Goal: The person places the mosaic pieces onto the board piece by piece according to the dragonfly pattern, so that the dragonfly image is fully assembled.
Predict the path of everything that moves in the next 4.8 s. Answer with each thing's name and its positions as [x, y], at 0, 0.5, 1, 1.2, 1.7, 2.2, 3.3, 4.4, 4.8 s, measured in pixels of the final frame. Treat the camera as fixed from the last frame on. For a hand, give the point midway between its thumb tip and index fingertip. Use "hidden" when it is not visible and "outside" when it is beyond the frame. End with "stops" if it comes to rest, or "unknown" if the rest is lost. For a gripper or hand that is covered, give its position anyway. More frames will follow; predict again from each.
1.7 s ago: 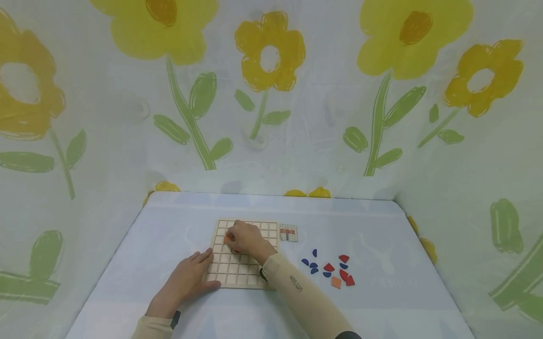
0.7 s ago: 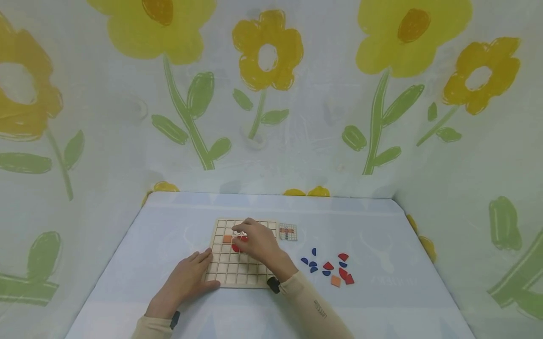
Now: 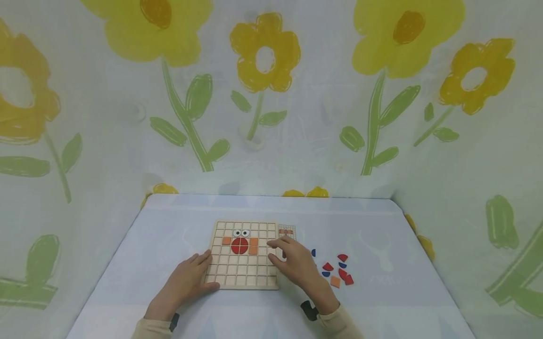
orange square tile: [335, 282] hidden hidden hidden [335, 282] [335, 281] [328, 275] [286, 273] [257, 271]
right hand: [266, 251] [295, 263] [325, 276] [329, 277] [334, 287] [334, 286] [326, 280] [282, 276] [255, 273]

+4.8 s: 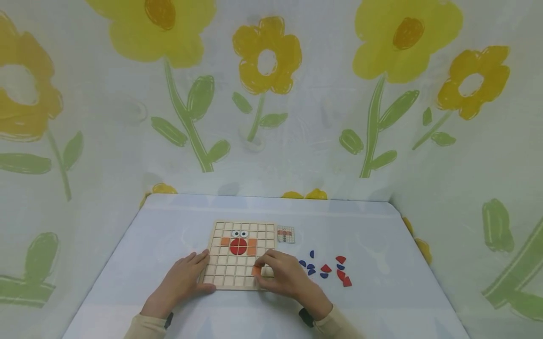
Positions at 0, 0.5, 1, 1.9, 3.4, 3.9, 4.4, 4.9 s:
orange square tile: [256, 271] [235, 251] [226, 245] [223, 249] stops
right hand: [254, 273] [232, 253] [223, 246] [218, 251] [222, 248] [242, 242] [280, 240] [322, 250]

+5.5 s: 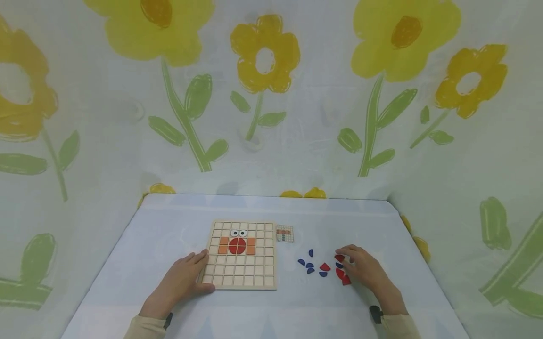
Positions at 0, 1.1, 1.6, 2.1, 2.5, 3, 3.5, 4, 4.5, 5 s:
red quarter-circle tile: [339, 257] [338, 257] [332, 251] [318, 248] [305, 242] [275, 237] [261, 238] stops
right hand: [338, 261] [337, 263] [330, 256] [314, 251] [302, 247] [272, 240] [256, 242] [255, 244] stops

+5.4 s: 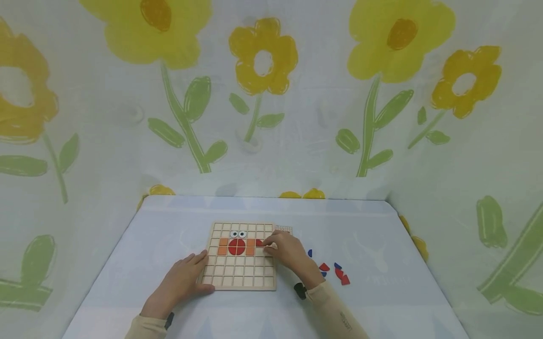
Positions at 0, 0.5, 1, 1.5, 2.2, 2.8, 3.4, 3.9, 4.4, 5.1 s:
red quarter-circle tile: [345, 281] [345, 281] [345, 281] [346, 281] [346, 281] [346, 282] [341, 279] [315, 266] [284, 250] [261, 248]
right hand: [262, 251] [292, 257] [339, 272] [347, 287] [344, 287] [345, 288] [338, 285] [312, 269] [281, 254] [256, 251]

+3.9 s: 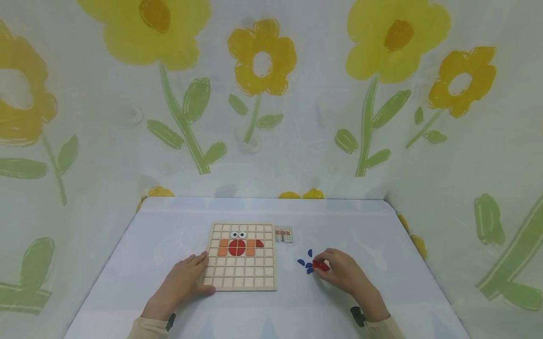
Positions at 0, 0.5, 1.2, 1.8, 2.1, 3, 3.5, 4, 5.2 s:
red quarter-circle tile: [316, 266] [284, 250] [261, 248] stops
right hand: [312, 269] [281, 254] [257, 251] [255, 254] [255, 255] [260, 260] [288, 259] [321, 268] [324, 268]

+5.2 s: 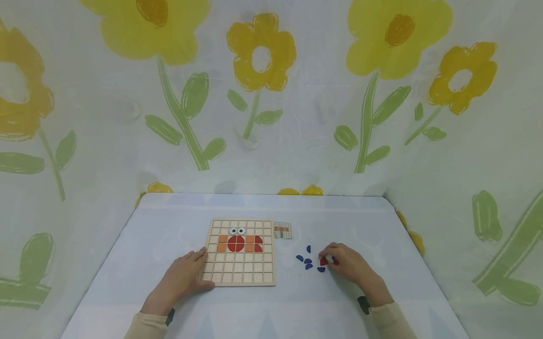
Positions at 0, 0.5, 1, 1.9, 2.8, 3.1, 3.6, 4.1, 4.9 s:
red quarter-circle tile: [323, 262] [323, 261] [318, 255] [256, 234] [221, 230] [217, 233] [212, 239] stops
right hand: [323, 264] [323, 267] [316, 261] [254, 239] [217, 234] [211, 240] [210, 242] [210, 242] [211, 238]

